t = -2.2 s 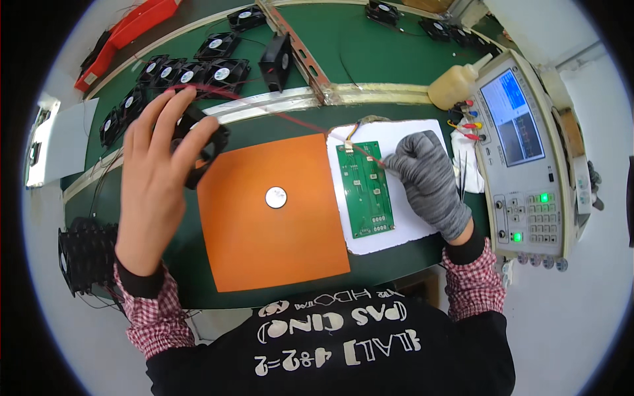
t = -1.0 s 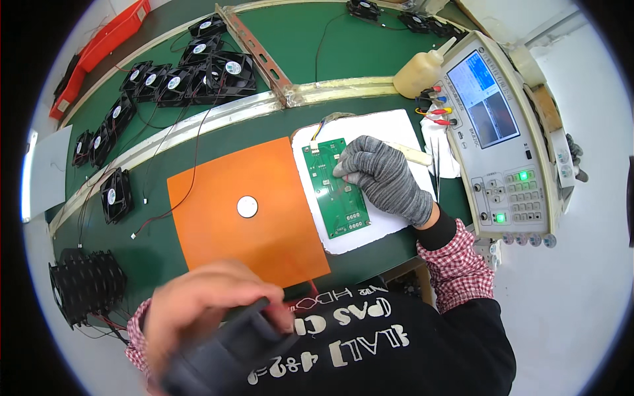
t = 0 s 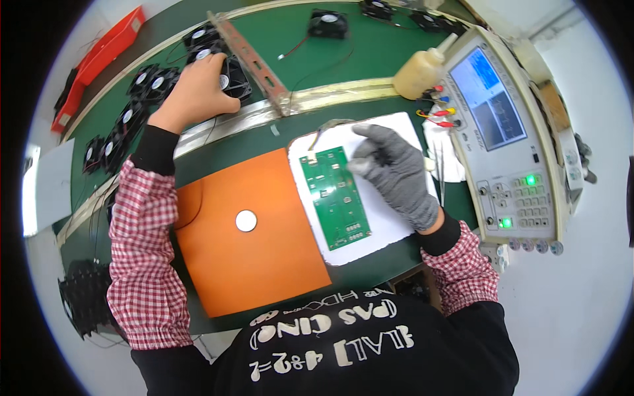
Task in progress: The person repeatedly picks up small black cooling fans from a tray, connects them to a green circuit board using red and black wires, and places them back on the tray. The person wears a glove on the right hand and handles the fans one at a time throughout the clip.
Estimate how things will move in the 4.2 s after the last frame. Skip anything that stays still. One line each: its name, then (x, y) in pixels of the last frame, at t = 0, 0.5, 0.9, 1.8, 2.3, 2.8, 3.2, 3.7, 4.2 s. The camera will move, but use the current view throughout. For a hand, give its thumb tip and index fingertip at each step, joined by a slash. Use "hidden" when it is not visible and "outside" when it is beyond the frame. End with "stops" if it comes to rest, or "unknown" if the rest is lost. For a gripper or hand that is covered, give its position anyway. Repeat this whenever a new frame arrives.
black cooling fan: (228, 79) (81, 122) (258, 215) (160, 308) (321, 47) (311, 24) stops
black cooling fan: (229, 94) (229, 94) (229, 94) (229, 94) (229, 94) (343, 294) (220, 192) (257, 225) (217, 364)
left hand: (229, 99)/(225, 60) (91, 118)/(71, 116) (251, 214)/(244, 179) (178, 288)/(242, 283) (311, 109)/(292, 51) (297, 300)/(298, 297) (199, 221)/(200, 217) (283, 250)/(258, 182) (216, 365)/(207, 333)
right hand: (351, 168)/(354, 135) (359, 307)/(349, 297) (351, 175)/(342, 163) (345, 186)/(340, 181) (356, 176)/(350, 166) (338, 225)/(315, 203) (355, 174)/(351, 166) (352, 178)/(341, 177) (346, 181)/(341, 175)

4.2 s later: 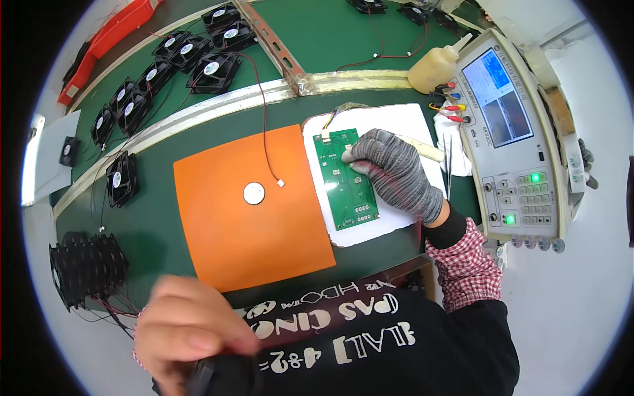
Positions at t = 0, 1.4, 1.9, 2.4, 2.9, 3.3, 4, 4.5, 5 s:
black cooling fan: (223, 376) outside stops
black cooling fan: (213, 71) (312, 287) (240, 199) (250, 195) (178, 277) (320, 155) (353, 1) stops
black cooling fan: (233, 37) (233, 37) (233, 37) (233, 37) (233, 37) (233, 37) (280, 66) (202, 166) (260, 203)
left hand: (216, 372)/(205, 335) (284, 294)/(317, 287) (214, 201)/(233, 170) (261, 229)/(242, 159) (245, 308)/(243, 241) (326, 197)/(327, 63) (284, 113)/(281, 112) (176, 150)/(172, 144) (274, 240)/(266, 160)
right hand: (350, 168)/(345, 162) (341, 216)/(309, 194) (350, 165)/(349, 157) (359, 166)/(351, 165) (352, 169)/(350, 161) (352, 171)/(351, 161) (347, 180)/(344, 140) (355, 197)/(349, 186) (348, 169)/(352, 159)

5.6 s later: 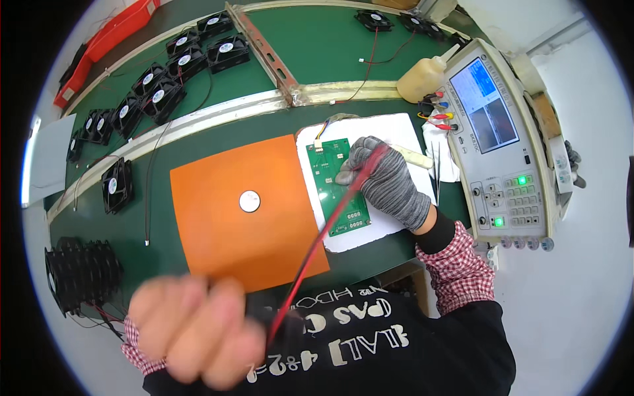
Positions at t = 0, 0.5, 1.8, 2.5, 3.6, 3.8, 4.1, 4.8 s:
black cooling fan: (272, 332) (169, 332) (191, 181) (176, 174) (187, 335) (182, 330) (284, 257) (342, 9)
black cooling fan: (162, 99) (162, 99) (162, 99) (162, 99) (162, 99) (162, 99) (162, 99) (319, 195)
left hand: (252, 276)/(241, 249) (142, 355)/(214, 255) (209, 234)/(230, 213) (158, 188)/(187, 152) (199, 350)/(260, 321) (207, 325)/(233, 278) (263, 229)/(242, 211) (264, 233)/(252, 214)
right hand: (334, 183)/(346, 173) (331, 186)/(341, 175) (346, 196)/(338, 191) (355, 191)/(347, 186) (332, 188)/(339, 176) (333, 186)/(343, 176) (329, 191)/(338, 176) (327, 293)/(298, 262)

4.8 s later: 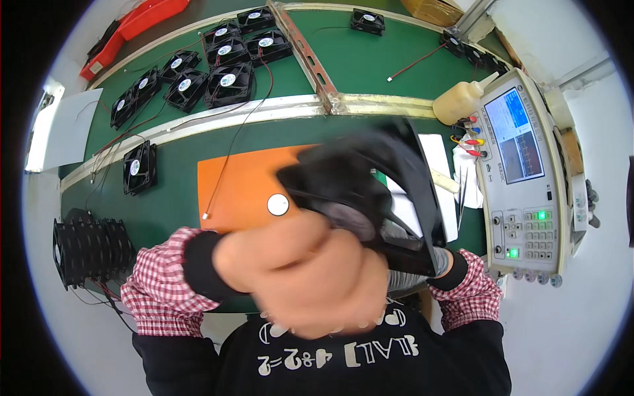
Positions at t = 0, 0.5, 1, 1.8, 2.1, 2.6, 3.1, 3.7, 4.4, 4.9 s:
black cooling fan: (365, 198) (285, 212) (296, 219) (266, 288) (422, 28) stops
black cooling fan: (229, 84) (229, 84) (229, 84) (229, 84) (270, 133) (347, 223) (286, 203) (297, 283) (220, 279) (362, 51)
left hand: (306, 223)/(301, 203) (285, 212)/(275, 186) (293, 249)/(300, 195) (294, 317)/(276, 208) (268, 92)/(267, 69) (320, 267)/(324, 257) (284, 201)/(274, 176) (290, 280)/(262, 275) (248, 231)/(195, 189) (308, 47)/(292, 9)
right hand: (346, 294)/(326, 258) (378, 187)/(376, 178) (377, 192)/(371, 188) (373, 192)/(373, 183) (382, 182)/(385, 172) (347, 294)/(336, 278) (376, 189)/(375, 180) (372, 190)/(363, 181) (374, 190)/(372, 184) (379, 184)/(384, 171)

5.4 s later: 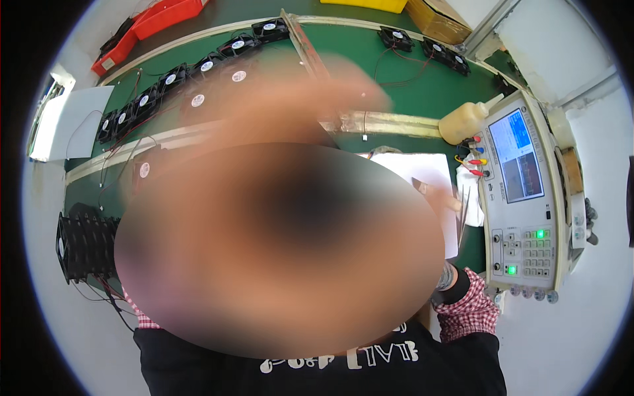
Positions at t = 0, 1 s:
left hand: (359, 206)/(331, 91) (305, 273)/(295, 236)
right hand: (368, 288)/(355, 279) (389, 209)/(382, 205)

